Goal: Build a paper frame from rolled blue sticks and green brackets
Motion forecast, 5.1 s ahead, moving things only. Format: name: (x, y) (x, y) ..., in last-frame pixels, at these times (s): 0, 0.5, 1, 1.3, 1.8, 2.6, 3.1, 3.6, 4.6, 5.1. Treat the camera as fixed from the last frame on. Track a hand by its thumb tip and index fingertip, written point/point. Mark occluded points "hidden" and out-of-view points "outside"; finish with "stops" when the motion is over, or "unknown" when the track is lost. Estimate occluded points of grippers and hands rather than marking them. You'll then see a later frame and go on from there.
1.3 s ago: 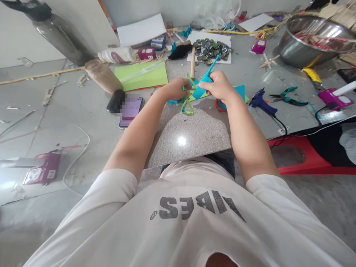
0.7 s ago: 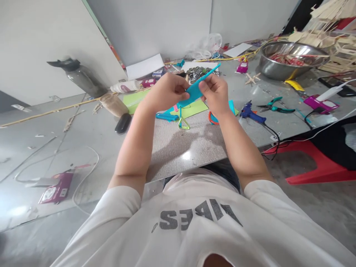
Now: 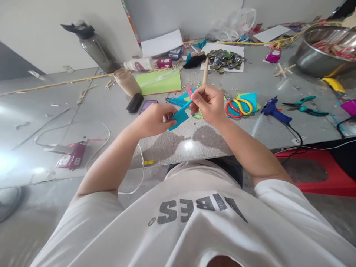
blue paper rolled into a stick: (182, 113) (180, 120) (180, 118) (179, 118) (178, 119) (179, 119) (180, 121) stops
left hand: (173, 123)/(172, 123) (175, 131)/(169, 132) (178, 121)/(166, 128) (177, 122)/(165, 128) (178, 122)/(166, 130) (179, 123)/(168, 128) (180, 125)/(169, 131) (181, 126)/(175, 132) (184, 123)/(181, 132) (185, 128)/(183, 135)
right hand: (188, 89)/(193, 99) (180, 108)/(188, 108) (179, 98)/(194, 105) (177, 106)/(187, 106) (178, 108)/(186, 108) (179, 114)/(186, 111) (178, 115)/(186, 111) (175, 117)/(182, 114) (172, 116)/(182, 113) (170, 117)/(182, 113)

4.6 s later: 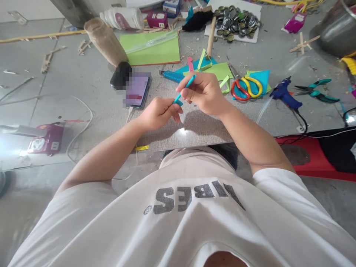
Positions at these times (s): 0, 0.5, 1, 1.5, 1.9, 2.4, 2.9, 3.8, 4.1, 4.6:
blue paper rolled into a stick: (180, 96) (181, 99) (180, 101) (177, 94) (175, 93) (173, 96) (177, 109) (182, 113) (180, 114) (181, 118)
frame of green brackets and blue stick: (214, 73) (214, 73) (214, 73) (219, 73) (222, 73) (183, 112) (178, 119) (174, 119) (175, 118) (189, 119)
left hand: (183, 104)/(179, 115) (184, 110)/(181, 119) (187, 108)/(182, 117) (179, 103)/(173, 110) (178, 101)/(174, 108) (176, 99)/(174, 102) (183, 116)/(176, 117) (183, 125)/(171, 127) (181, 122)/(172, 126) (180, 120)/(176, 118)
right hand: (170, 92)/(181, 90) (166, 94)/(182, 91) (167, 94)/(183, 91) (183, 68)/(198, 60) (216, 82)/(216, 81) (187, 125)/(182, 132) (182, 134)/(176, 142) (179, 135)/(174, 142) (180, 134)/(173, 141) (188, 129)/(178, 123)

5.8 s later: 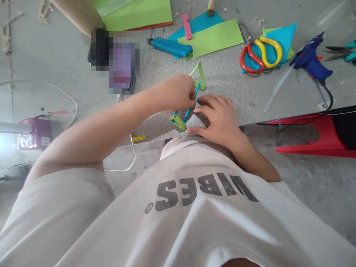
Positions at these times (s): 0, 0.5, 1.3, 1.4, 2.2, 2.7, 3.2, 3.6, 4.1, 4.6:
blue paper rolled into a stick: (192, 102) (195, 105) (195, 108) (195, 109) (191, 104) (192, 40) (162, 35) (164, 39) (158, 39) (156, 41)
left hand: (190, 106)/(188, 107) (188, 106)/(187, 110) (193, 109)/(190, 111) (193, 109)/(188, 111) (184, 107)/(181, 107) (188, 73)/(183, 66) (190, 45)/(163, 41) (177, 54)/(162, 54) (173, 50)/(167, 49) (173, 44)/(160, 47)
right hand: (184, 130)/(190, 114) (201, 109)/(201, 99) (201, 107)/(196, 109) (200, 105)/(196, 105) (200, 92)/(192, 95) (191, 68)/(191, 76) (175, 54)/(174, 61) (172, 59)/(180, 63) (164, 54)/(180, 64) (166, 48)/(179, 72)

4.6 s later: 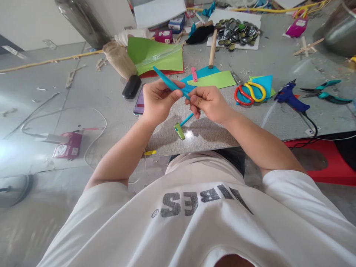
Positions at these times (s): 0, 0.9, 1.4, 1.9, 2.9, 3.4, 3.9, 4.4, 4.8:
blue paper rolled into a stick: (175, 87) (178, 94) (179, 89) (183, 97) (197, 113) (198, 116) stops
dark blue hot glue gun: hidden hidden hidden hidden (299, 83) (242, 115) (221, 130) stops
left hand: (185, 90)/(176, 89) (186, 97)/(177, 100) (183, 85)/(176, 93) (187, 85)/(174, 94) (201, 104)/(190, 104) (203, 112)/(194, 111) (205, 114)/(197, 113) stops
right hand: (181, 92)/(188, 104) (187, 103)/(187, 117) (176, 100)/(188, 102) (191, 91)/(199, 101) (299, 100)/(294, 90) (258, 125)/(239, 131) (226, 141)/(222, 140) (225, 138)/(220, 143) (222, 136)/(222, 141)

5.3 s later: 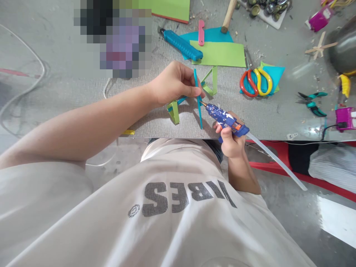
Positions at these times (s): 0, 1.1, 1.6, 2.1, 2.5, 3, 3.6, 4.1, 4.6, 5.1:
dark blue hot glue gun: (226, 119) (304, 114) (286, 97) stops
left hand: (204, 96)/(197, 94) (207, 95)/(196, 92) (204, 95)/(195, 92) (208, 96)/(197, 92) (213, 96)/(198, 92) (207, 95)/(198, 91) (212, 98)/(198, 91) stops
right hand: (222, 127)/(217, 132) (297, 113)/(278, 119) (280, 114)/(284, 107) (196, 110)/(195, 107) (199, 108)/(193, 107) (200, 108)/(192, 106) (200, 115)/(191, 99) (198, 117)/(188, 104) (200, 97)/(196, 106) (189, 100)/(196, 106)

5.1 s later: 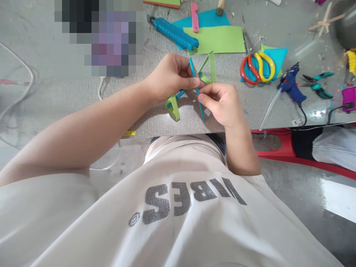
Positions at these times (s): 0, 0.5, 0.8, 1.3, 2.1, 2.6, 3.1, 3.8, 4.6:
blue paper rolled into a stick: (197, 90) (198, 89) (197, 89) (198, 90) (196, 89) (198, 89) (197, 86) (197, 86) (194, 83)
left hand: (213, 87)/(197, 82) (206, 85)/(197, 82) (201, 85)/(197, 83) (203, 85)/(195, 84) (208, 84)/(196, 83) (216, 85)/(197, 85) (208, 83)/(196, 80) (213, 83)/(193, 79) (206, 83)/(194, 76)
right hand: (189, 93)/(196, 99) (185, 96)/(196, 101) (192, 87)/(200, 100) (185, 98)/(195, 100) (200, 107)/(194, 105) (208, 89)/(206, 98) (219, 82)/(212, 98) (196, 95)/(198, 104) (207, 87)/(205, 100)

